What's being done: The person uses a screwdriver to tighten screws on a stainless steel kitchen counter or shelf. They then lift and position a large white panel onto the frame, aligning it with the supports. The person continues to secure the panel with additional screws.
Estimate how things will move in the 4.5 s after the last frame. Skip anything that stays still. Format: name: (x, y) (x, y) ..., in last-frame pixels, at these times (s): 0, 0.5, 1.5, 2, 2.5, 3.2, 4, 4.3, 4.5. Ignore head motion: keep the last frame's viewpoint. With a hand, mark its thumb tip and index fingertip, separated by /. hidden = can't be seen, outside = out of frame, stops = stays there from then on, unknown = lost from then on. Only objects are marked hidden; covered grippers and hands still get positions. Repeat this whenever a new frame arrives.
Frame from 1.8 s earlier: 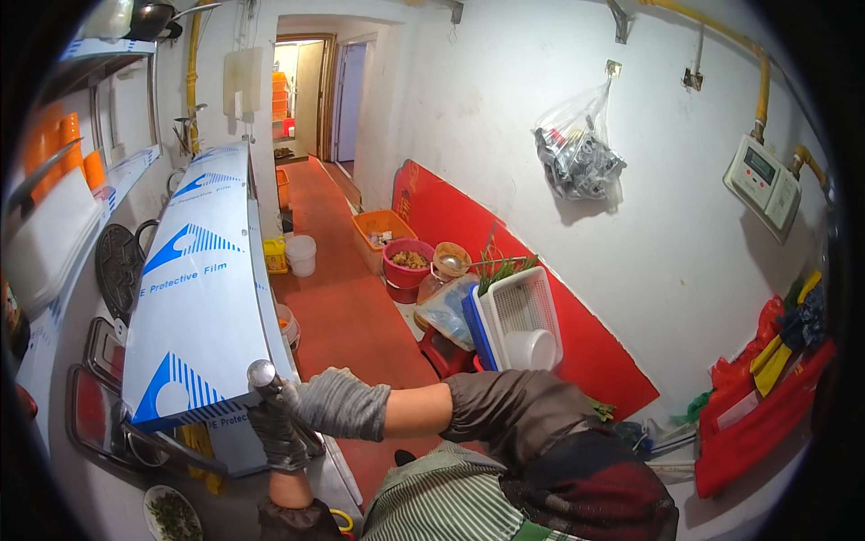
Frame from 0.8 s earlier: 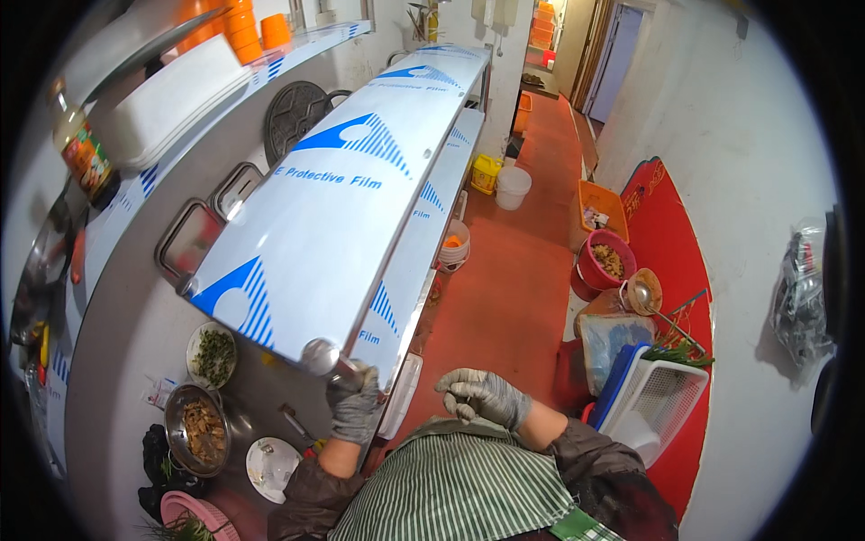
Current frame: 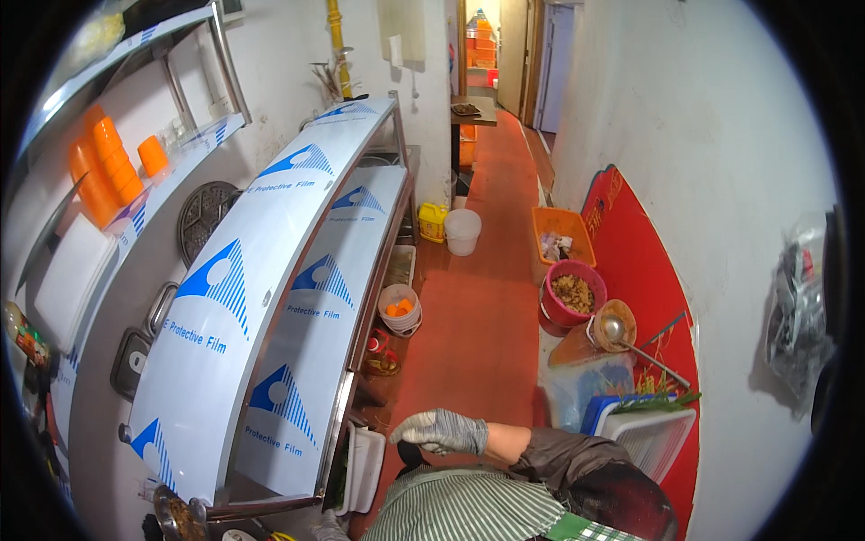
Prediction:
two-tier steel shelf with white and blue protective film: (250, 304) (250, 304) (278, 288) (297, 302) (299, 291) (301, 274) (340, 208) (349, 204) (337, 209)
left hand: (322, 492)/(309, 489) (348, 384)/(308, 357) (283, 304)/(270, 307) (280, 298)/(266, 300) (280, 304)/(258, 312) (279, 315)/(252, 335) (219, 338)/(202, 349) (172, 317)/(181, 317) (179, 323)/(172, 327)
right hand: (405, 432)/(394, 441) (391, 303)/(378, 323) (362, 146)/(354, 158) (364, 147)/(353, 160) (377, 153)/(362, 166) (388, 151)/(377, 159) (367, 179)/(358, 174) (356, 156)/(347, 161) (341, 166)/(339, 163)

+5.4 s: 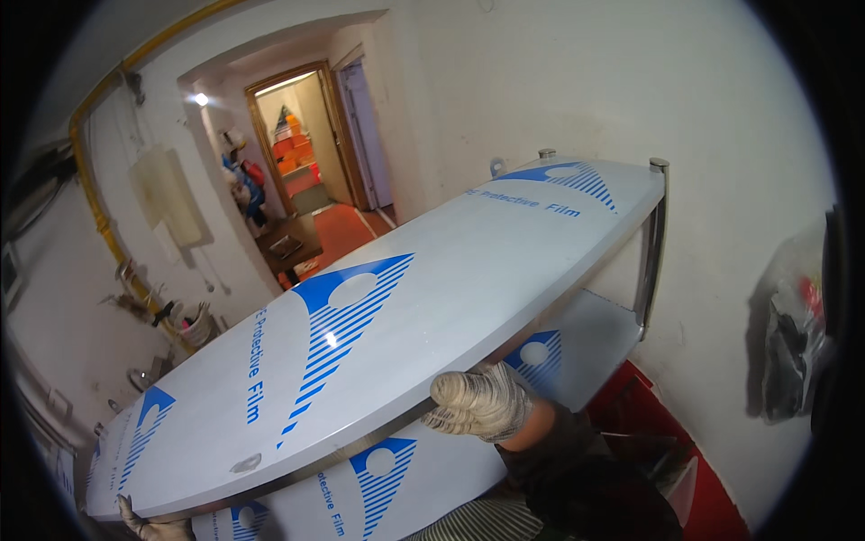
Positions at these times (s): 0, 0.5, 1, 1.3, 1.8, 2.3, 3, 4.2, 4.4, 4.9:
two-tier steel shelf with white and blue protective film: (399, 345) (447, 373) (384, 351) (359, 331) (397, 344) (422, 340) (367, 283) (351, 328) (332, 350) (306, 354)
left hand: (121, 499)/(133, 469) (130, 388)/(152, 363) (193, 296)/(218, 285) (247, 291)/(249, 281) (286, 222)/(301, 216) (272, 192)/(287, 189) (346, 201)/(334, 177) (295, 254)/(317, 251) (256, 276)/(275, 271) (216, 271)/(241, 267)
right hand: (427, 385)/(390, 356) (311, 485)/(305, 451) (245, 382)/(241, 352) (271, 355)/(282, 341) (332, 284)/(329, 289) (379, 275)/(380, 256) (504, 241)/(489, 244) (536, 512)/(540, 482) outside outside/(452, 530)

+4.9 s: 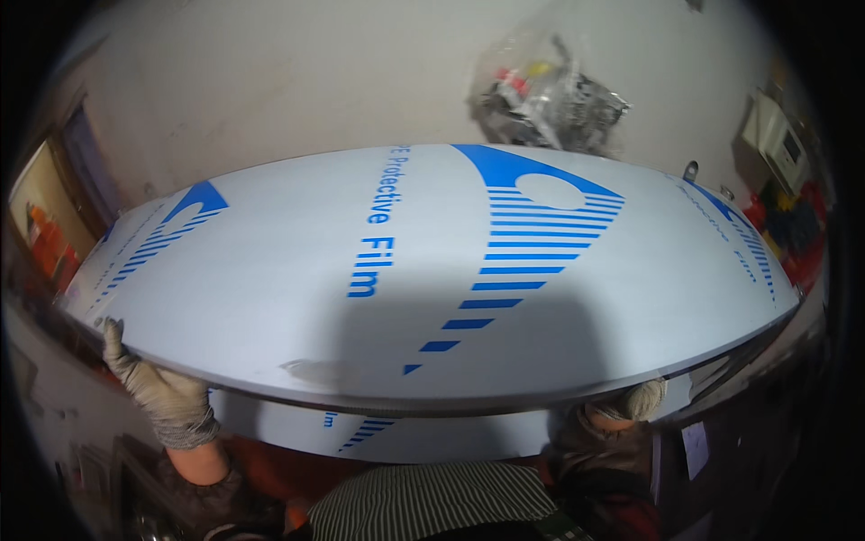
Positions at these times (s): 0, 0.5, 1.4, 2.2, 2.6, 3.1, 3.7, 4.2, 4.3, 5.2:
two-tier steel shelf with white and blue protective film: (432, 284) (343, 343) outside (644, 515) (648, 525) outside outside (492, 504) (473, 517) (463, 495)
left hand: (123, 323)/(149, 289) (86, 430)/(127, 346) unknown
right hand: (671, 360)/(656, 326) (667, 299)/(654, 264) (639, 176)/(636, 154) (670, 134)/(675, 167) (626, 107)/(639, 139) (550, 78)/(523, 103) (581, 58)/(589, 96) (714, 263)/(725, 281) (729, 242)/(736, 278) (653, 316)/(648, 311)

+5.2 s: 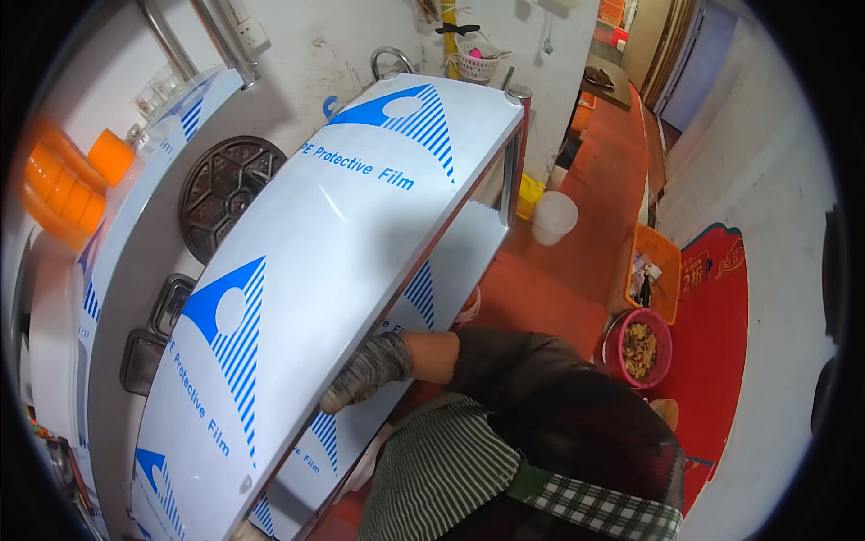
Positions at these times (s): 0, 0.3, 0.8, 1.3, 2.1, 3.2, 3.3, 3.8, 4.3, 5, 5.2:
two-tier steel shelf with white and blue protective film: (311, 298) (302, 281) (306, 297) (277, 375) (239, 474) stops
left hand: (198, 537)/(186, 505) (195, 532)/(186, 507) (220, 540)/(210, 511) (234, 536)/(226, 500) (293, 528)/(289, 503) outside (253, 539)/(247, 537) (257, 540)/(259, 535) (249, 529)/(252, 524) (253, 520)/(248, 512) (257, 516)/(252, 510)
right hand: (324, 405)/(332, 405) (306, 379)/(290, 380) (336, 380)/(322, 378) (397, 348)/(398, 352) (338, 477)/(341, 484) (287, 540)/(305, 537) outside outside outside stops

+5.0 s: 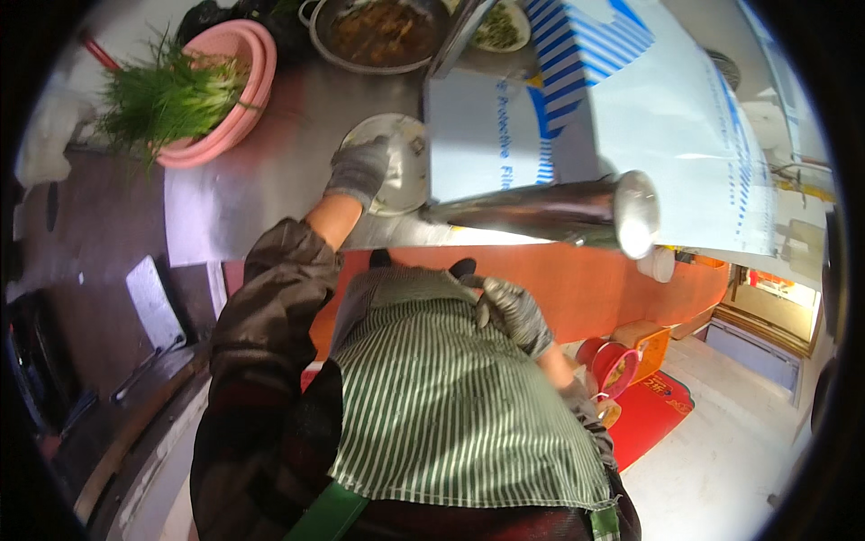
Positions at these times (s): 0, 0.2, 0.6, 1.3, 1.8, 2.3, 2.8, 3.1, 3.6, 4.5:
silver metal bolt: hidden hidden hidden hidden hidden (381, 145) (415, 260) (426, 259) (448, 264) (438, 269)
left hand: (380, 158)/(377, 145) (382, 159)/(376, 148) (382, 159)/(373, 145) (391, 148)/(385, 135) (377, 147)/(376, 143) (365, 137)/(368, 137) (409, 236)/(415, 242) (400, 177)/(396, 170) (415, 177)/(413, 168) (403, 171)/(404, 160)
right hand: (488, 280)/(466, 285) (490, 280)/(471, 291) (485, 275)/(470, 301) (461, 270)/(439, 270) (468, 274)/(445, 280) (480, 274)/(457, 280) (425, 270)/(424, 269) (433, 275)/(430, 281) (454, 280)/(448, 283) (446, 286)/(441, 287)

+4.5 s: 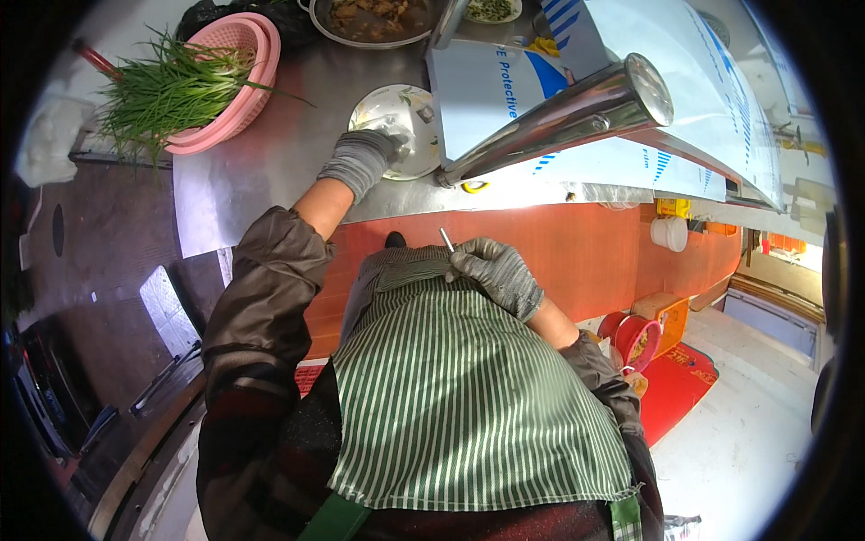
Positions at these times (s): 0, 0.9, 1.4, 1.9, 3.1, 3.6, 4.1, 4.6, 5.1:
silver metal bolt: (447, 241) (445, 235) (447, 233) (445, 231) (427, 187) (430, 198) (439, 221) (458, 225) (458, 236)
left hand: (400, 150)/(400, 139) (369, 120)/(368, 109) (413, 141)/(411, 121) (418, 133)/(420, 124) (397, 166)/(404, 166) (412, 196)/(420, 185) (433, 227)/(444, 214) (416, 203)/(420, 186) (390, 133)/(384, 122)
right hand: (457, 257)/(452, 260) (456, 252)/(452, 256) (456, 249)/(452, 253) (454, 247)/(451, 251) (437, 205)/(435, 211) (433, 205)/(433, 205) (440, 228)/(447, 218) (452, 233)/(458, 227) (454, 242)/(460, 240)

